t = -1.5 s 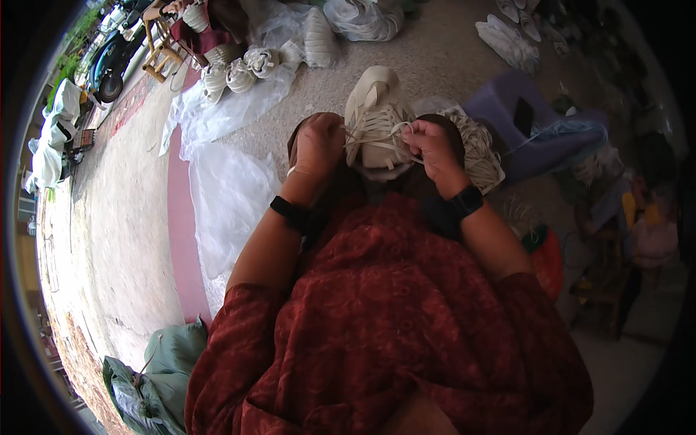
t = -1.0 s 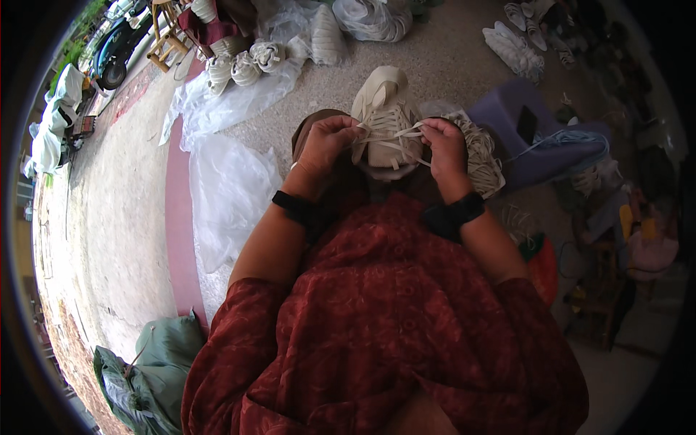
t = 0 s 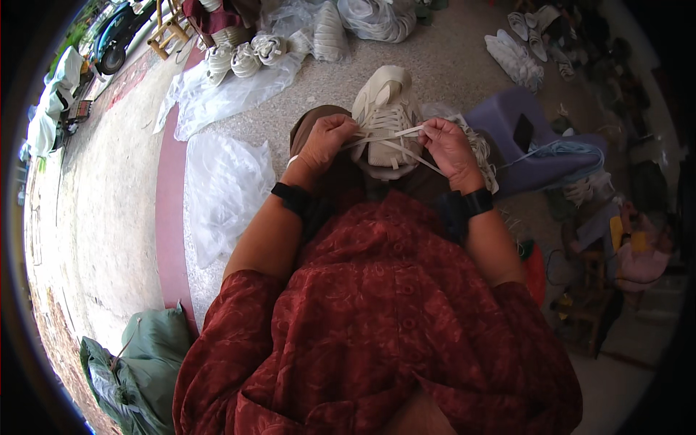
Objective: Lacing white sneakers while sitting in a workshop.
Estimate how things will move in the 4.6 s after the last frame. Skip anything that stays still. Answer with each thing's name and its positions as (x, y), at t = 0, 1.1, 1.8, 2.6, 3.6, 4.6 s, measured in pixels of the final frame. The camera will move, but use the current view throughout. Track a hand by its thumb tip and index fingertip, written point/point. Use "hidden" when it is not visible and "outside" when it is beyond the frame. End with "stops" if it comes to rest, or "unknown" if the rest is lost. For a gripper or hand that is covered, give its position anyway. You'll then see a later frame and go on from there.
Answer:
left hand: (355, 125)/(360, 131) (275, 137)/(271, 132) (202, 176)/(203, 175) (359, 166)/(357, 166) (386, 161)/(381, 158) (385, 159)/(382, 159)
right hand: (426, 127)/(422, 127) (493, 156)/(498, 148) (546, 190)/(546, 191) (409, 160)/(410, 160) (406, 139)/(411, 137) (402, 138)/(409, 140)

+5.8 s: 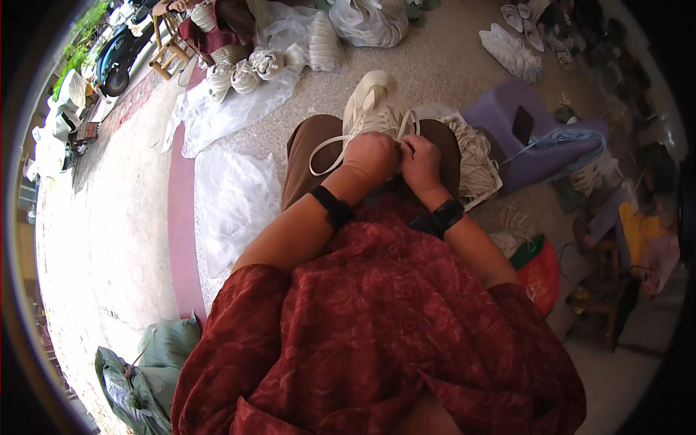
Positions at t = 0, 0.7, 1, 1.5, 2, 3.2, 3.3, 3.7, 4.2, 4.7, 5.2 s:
white sneaker upper: (373, 113) (377, 119) (380, 118) (378, 115) (378, 114) (379, 126) (378, 127) (379, 126) (379, 126) (376, 118) (376, 118)
white shoelace: (383, 126) (368, 131) (373, 128) (374, 126) (376, 123) (384, 145) (383, 146) (381, 146) (380, 147) (385, 134) (381, 135)
left hand: (388, 152)/(380, 151) (347, 140)/(347, 141) (356, 141)/(353, 143) (356, 149)/(351, 151) (351, 149)/(351, 144) (355, 147)/(352, 143) (359, 148)/(355, 143) (309, 160)/(306, 163) (252, 183)/(248, 184) (384, 168)/(378, 166) (383, 169)/(376, 168)
right hand: (404, 145)/(402, 142) (372, 152)/(367, 145) (373, 152)/(367, 143) (369, 150)/(368, 145) (363, 151)/(364, 148) (426, 165)/(427, 159) (425, 168)/(425, 160) (465, 156)/(466, 161) (485, 160)/(490, 164) (403, 144)/(406, 144) (393, 145)/(402, 146)

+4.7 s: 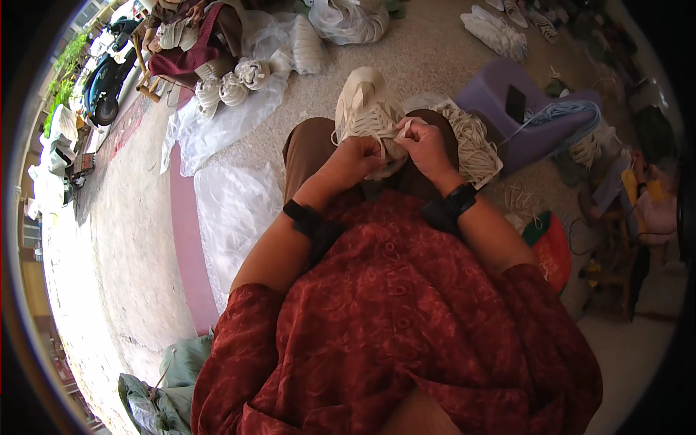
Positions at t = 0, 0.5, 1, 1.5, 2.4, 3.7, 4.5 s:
white shoelace: (378, 130) (375, 132) (375, 131) (371, 137) (366, 133) (368, 129) (363, 112)
left hand: (382, 165)/(376, 164) (380, 165)/(374, 165) (377, 152)/(377, 154) (362, 179)/(356, 184) (343, 145)/(341, 144) (344, 153)/(341, 142) (344, 114)/(336, 103)
right hand: (398, 138)/(401, 138) (388, 140)/(397, 140) (396, 149)/(396, 147) (396, 148)/(401, 150) (366, 160)/(359, 149) (356, 156)/(360, 156) (380, 147)/(387, 136)

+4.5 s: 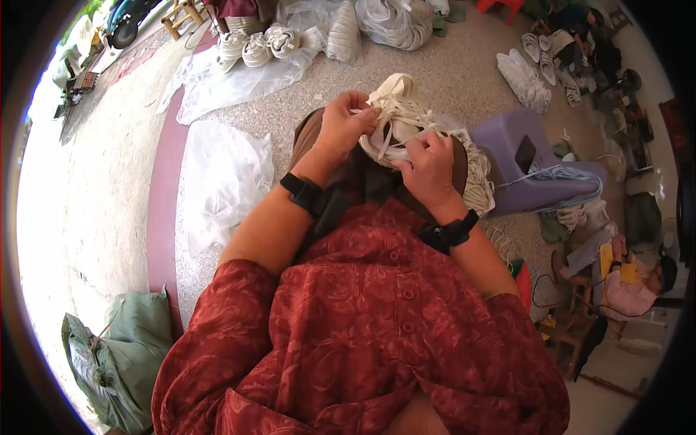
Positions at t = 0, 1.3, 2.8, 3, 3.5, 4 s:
white shoelace: (396, 116) (418, 102) (418, 102) (418, 102) hidden hidden
white sneaker upper: hidden (353, 106) (377, 42) (510, 73) (398, 120) (395, 124)
left hand: (376, 112)/(369, 99) (334, 135)/(335, 120) (373, 52)/(371, 46) (480, 76)/(481, 64) (387, 181)/(393, 175) (383, 125)/(369, 105)
right hand: (400, 156)/(412, 147) (374, 166)/(374, 157) (375, 166)/(374, 158) (371, 162)/(370, 161) (443, 140)/(439, 138) (402, 137)/(425, 117)

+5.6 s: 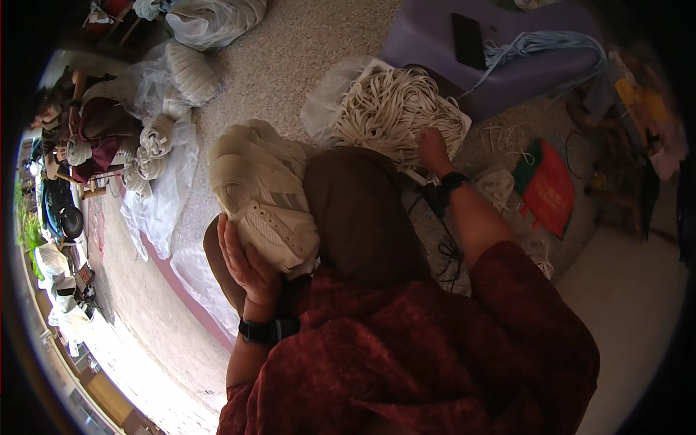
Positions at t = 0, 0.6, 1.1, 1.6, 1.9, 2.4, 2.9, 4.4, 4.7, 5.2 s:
white sneaker upper: (268, 212) (250, 229) (250, 229) (250, 229) (250, 229) (250, 229) (250, 229) (267, 207) (275, 197) (275, 192)
white shoelace: (424, 133) outside (222, 293) (293, 242) (288, 284) (285, 249) (219, 257) (267, 277) (272, 271) (269, 270)
left hand: (247, 245)/(228, 220) (367, 316)/(355, 252) (166, 346)/(179, 346) (224, 270)/(223, 253) (250, 243)/(255, 221) (295, 259)/(287, 230) (230, 259)/(231, 255) (227, 233)/(229, 230) (245, 218)/(242, 214) (247, 212)/(246, 211)

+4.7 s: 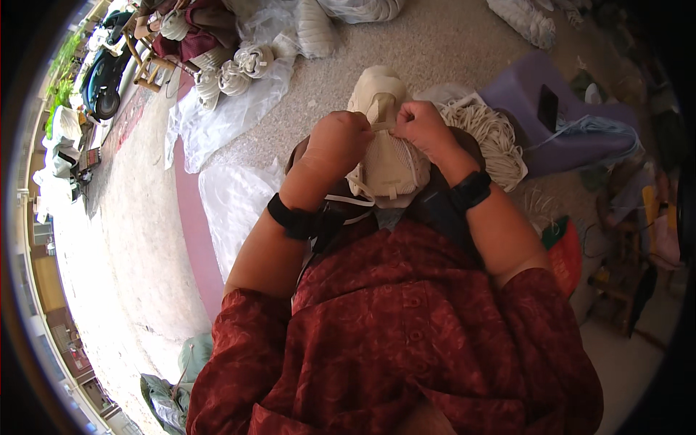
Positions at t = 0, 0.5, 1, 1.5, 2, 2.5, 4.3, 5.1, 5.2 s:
white sneaker upper: (386, 141) (381, 141) (377, 145) (380, 139) (383, 136) (384, 132) (382, 123) (382, 123) (390, 122)
white shoelace: (353, 199) (350, 198) (348, 200) (356, 201) (355, 203) (353, 196) (329, 163) (304, 173) (306, 170)
left hand: (368, 134)/(363, 133) (369, 134)/(362, 135) (365, 136)/(359, 139) (370, 135)/(368, 134) (375, 130)/(372, 128) (372, 131)/(366, 126) (130, 302)/(134, 301) (384, 175)/(380, 172) (389, 158)/(393, 152)
right hand: (395, 131)/(402, 128) (394, 131)/(396, 129) (392, 136)/(395, 134) (394, 131)/(397, 128) (394, 132)/(392, 128) (404, 121)/(407, 114) (581, 132)/(582, 139) (405, 119)/(414, 125) (408, 113)/(417, 120)

